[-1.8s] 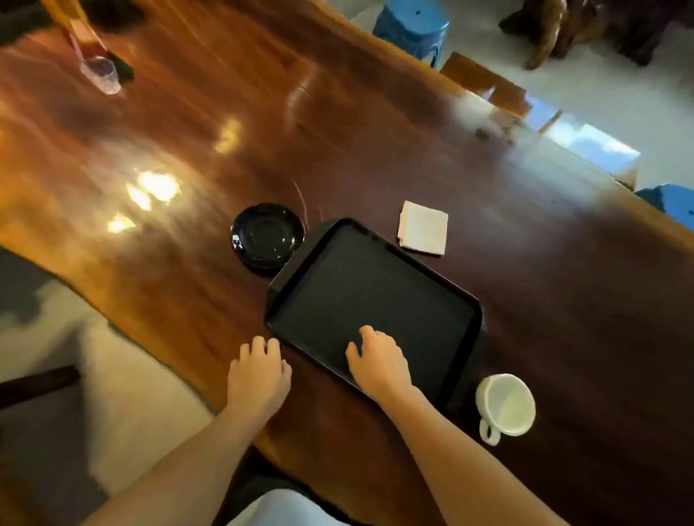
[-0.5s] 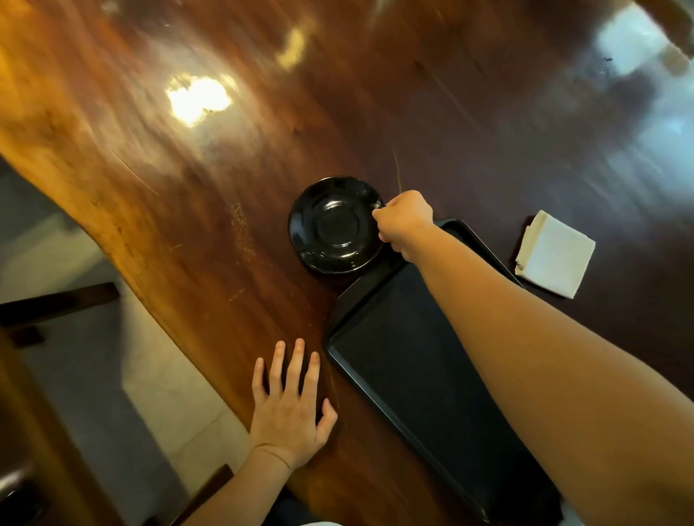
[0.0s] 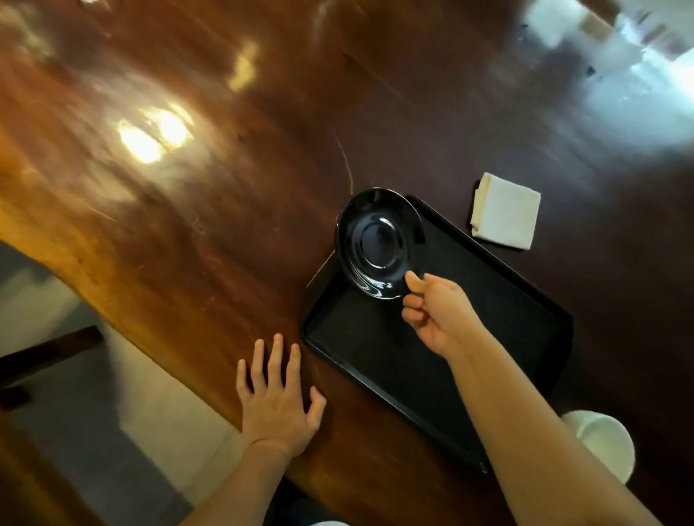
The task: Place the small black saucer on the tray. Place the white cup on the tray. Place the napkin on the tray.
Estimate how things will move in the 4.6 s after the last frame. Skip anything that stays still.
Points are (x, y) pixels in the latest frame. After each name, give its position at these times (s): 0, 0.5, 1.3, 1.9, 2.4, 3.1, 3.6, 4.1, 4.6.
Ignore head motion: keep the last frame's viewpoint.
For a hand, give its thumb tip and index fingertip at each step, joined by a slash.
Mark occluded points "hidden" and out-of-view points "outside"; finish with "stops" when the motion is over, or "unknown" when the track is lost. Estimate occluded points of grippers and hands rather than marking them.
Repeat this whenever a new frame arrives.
small black saucer: (380, 243) (406, 272) (422, 266) stops
white cup: (600, 446) (600, 446) (600, 446) (600, 446) (595, 450) (554, 356) (522, 330) stops
right hand: (406, 282)/(413, 269) (421, 311)/(429, 305) (434, 323)/(432, 310) (593, 432)/(584, 421) (581, 472)/(580, 471) (539, 378)/(538, 379) (511, 349)/(506, 355) (549, 258)/(558, 261) (503, 225)/(523, 237)

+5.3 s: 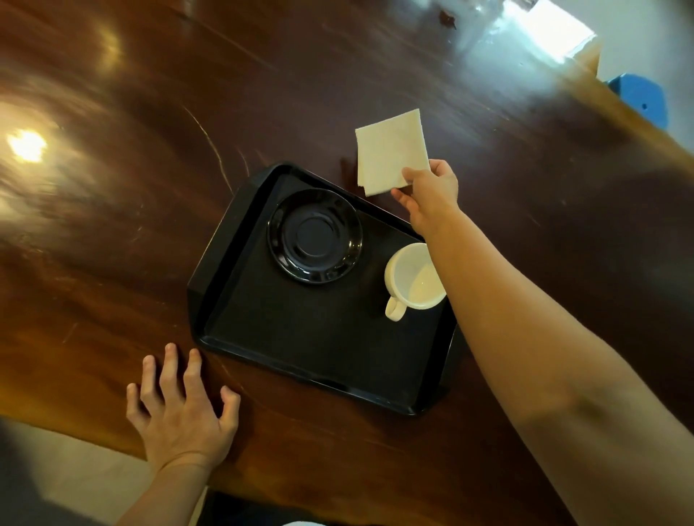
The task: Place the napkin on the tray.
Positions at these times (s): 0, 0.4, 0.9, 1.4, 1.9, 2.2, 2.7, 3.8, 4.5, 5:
small black saucer: (314, 235) (314, 235) (314, 235) (314, 235) (314, 235) (314, 235) (314, 235) (314, 235) (314, 235) (306, 221)
white cup: (414, 278) (414, 278) (414, 278) (414, 278) (414, 278) (414, 278) (414, 278) (455, 266) stops
folded white napkin: (393, 152) (387, 219) (356, 308) (342, 338) (336, 336) stops
right hand: (404, 173)/(411, 166) (407, 239)/(412, 228) (376, 323)/(382, 308) (366, 347)/(366, 334) (365, 333)/(365, 316) (360, 351)/(371, 329) (395, 322)/(394, 316) (436, 300)/(432, 298) (340, 286)/(342, 288) (330, 279)/(319, 277)

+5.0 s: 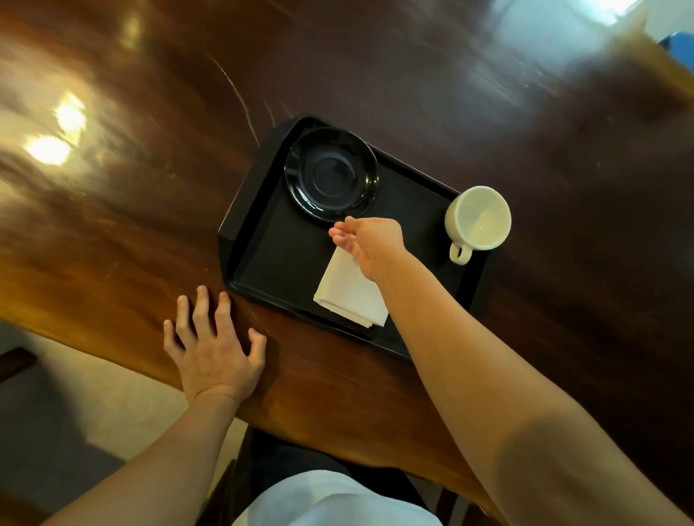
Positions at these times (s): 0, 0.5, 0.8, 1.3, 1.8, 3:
folded white napkin: (350, 289) (350, 289) (350, 289) (349, 277) (389, 257) (400, 251)
right hand: (353, 231)/(342, 230) (359, 224)/(356, 225) (389, 267)/(394, 250) (381, 279)/(384, 277) (419, 271)/(424, 267) (368, 302)/(381, 272)

